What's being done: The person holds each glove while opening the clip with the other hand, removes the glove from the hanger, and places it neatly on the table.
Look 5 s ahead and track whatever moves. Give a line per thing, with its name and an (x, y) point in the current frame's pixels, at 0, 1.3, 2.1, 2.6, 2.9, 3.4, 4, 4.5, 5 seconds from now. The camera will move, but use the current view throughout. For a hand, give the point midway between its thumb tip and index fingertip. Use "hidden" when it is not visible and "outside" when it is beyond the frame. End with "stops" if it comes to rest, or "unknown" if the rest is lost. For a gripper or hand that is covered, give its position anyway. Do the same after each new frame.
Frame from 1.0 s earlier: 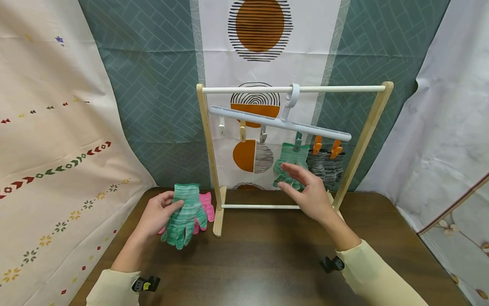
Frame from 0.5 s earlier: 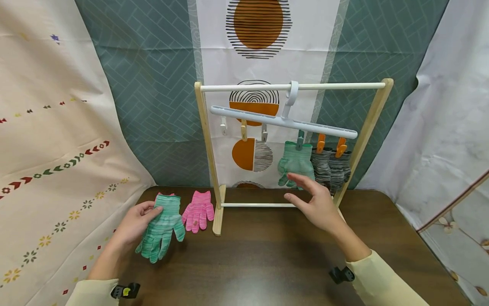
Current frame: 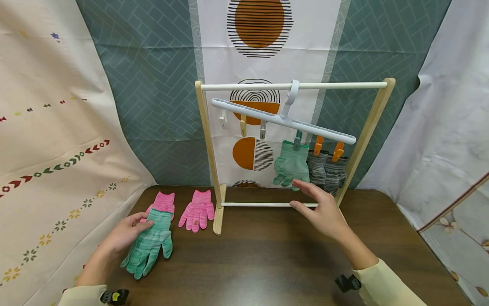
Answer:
green knit glove: (150, 242) (143, 255) (134, 265) stops
green knit glove: (292, 164) (292, 164) (292, 164) (292, 164) (292, 164) (292, 164) (292, 164) (292, 164) (276, 169)
left hand: (149, 219) (137, 234) (152, 208) (172, 196) (188, 193) (210, 190) (229, 187) (234, 187) (244, 184)
right hand: (291, 192) (298, 193) (303, 183) (306, 176) (306, 172) (303, 163) (295, 152) (292, 144) (293, 139)

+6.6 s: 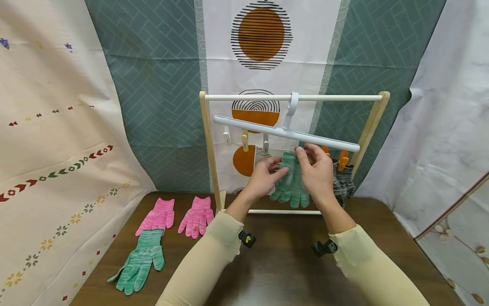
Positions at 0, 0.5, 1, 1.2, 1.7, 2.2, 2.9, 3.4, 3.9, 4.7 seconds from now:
green knit glove: (291, 181) (290, 184) (292, 185) (292, 185) (290, 188) (283, 193) (271, 198) (261, 202) (250, 207) (228, 217)
pale blue clip hanger: (286, 133) (287, 133) (289, 134) (288, 134) (290, 134) (295, 134) (303, 132) (302, 131) stops
left hand: (285, 164) (288, 168) (288, 170) (287, 170) (285, 174) (278, 177) (265, 185) (254, 187) (242, 189) (219, 198)
right hand: (298, 146) (298, 145) (299, 144) (299, 144) (301, 144) (306, 143) (312, 144) (313, 144) stops

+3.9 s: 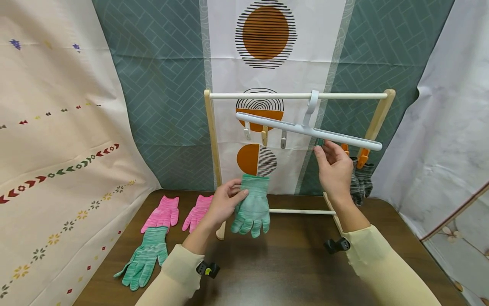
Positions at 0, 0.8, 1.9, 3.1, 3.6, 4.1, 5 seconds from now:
green knit glove: (253, 206) (232, 214) (213, 224) (202, 246) (205, 247) stops
left hand: (246, 188) (222, 197) (202, 212) (192, 230) (189, 233) (188, 235) (194, 216)
right hand: (318, 143) (319, 146) (324, 159) (327, 186) (339, 188) (348, 180) (340, 167)

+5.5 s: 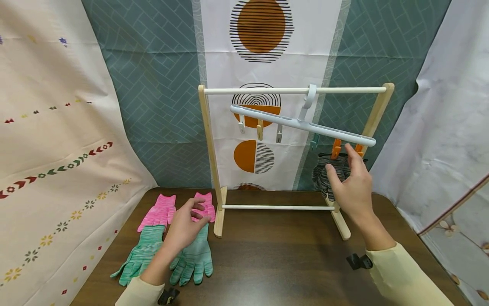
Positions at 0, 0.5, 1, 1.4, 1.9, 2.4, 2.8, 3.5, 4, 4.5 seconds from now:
gray-black knit glove: (323, 174) (323, 174) (316, 177) (314, 179) (319, 182) (322, 187) (322, 190) (320, 192) (319, 193) (317, 195)
left hand: (204, 209) (213, 210) (222, 208) (237, 200) (261, 193) (283, 182) (301, 174) (315, 174) (315, 177) (312, 180)

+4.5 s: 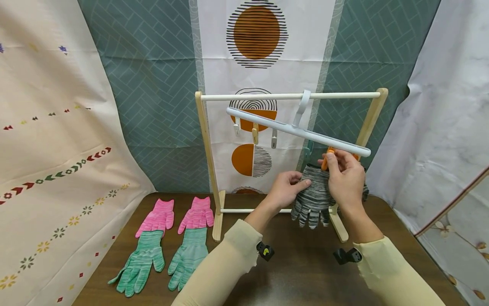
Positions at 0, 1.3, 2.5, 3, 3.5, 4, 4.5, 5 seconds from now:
gray-black knit glove: (313, 196) (285, 206) (260, 217) (252, 224) (247, 232) (241, 241) (237, 251) (235, 256)
left hand: (309, 183) (278, 194) (251, 200) (243, 206) (238, 215) (234, 223) (229, 232) (227, 238)
right hand: (327, 151) (327, 149) (331, 150) (331, 154) (333, 160) (335, 165) (344, 170) (360, 171)

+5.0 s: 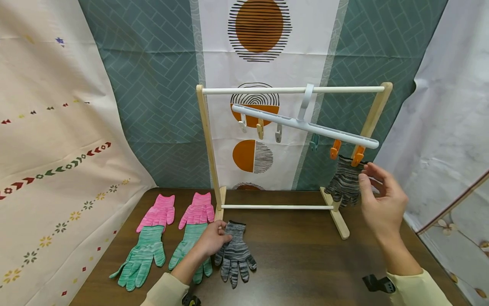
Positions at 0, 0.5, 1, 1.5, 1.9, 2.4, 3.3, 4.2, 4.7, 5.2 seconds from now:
gray-black knit glove: (345, 181) (345, 181) (345, 181) (345, 181) (345, 181) (347, 182) (345, 189) (341, 199) (339, 200) (335, 202)
left hand: (228, 234) (227, 236) (223, 233) (221, 222) (224, 217) (234, 210) (271, 196) (310, 187) (326, 180) (327, 185)
right hand: (364, 169) (375, 167) (375, 165) (371, 161) (364, 157) (358, 155) (356, 156) (354, 159) (351, 160) (350, 160)

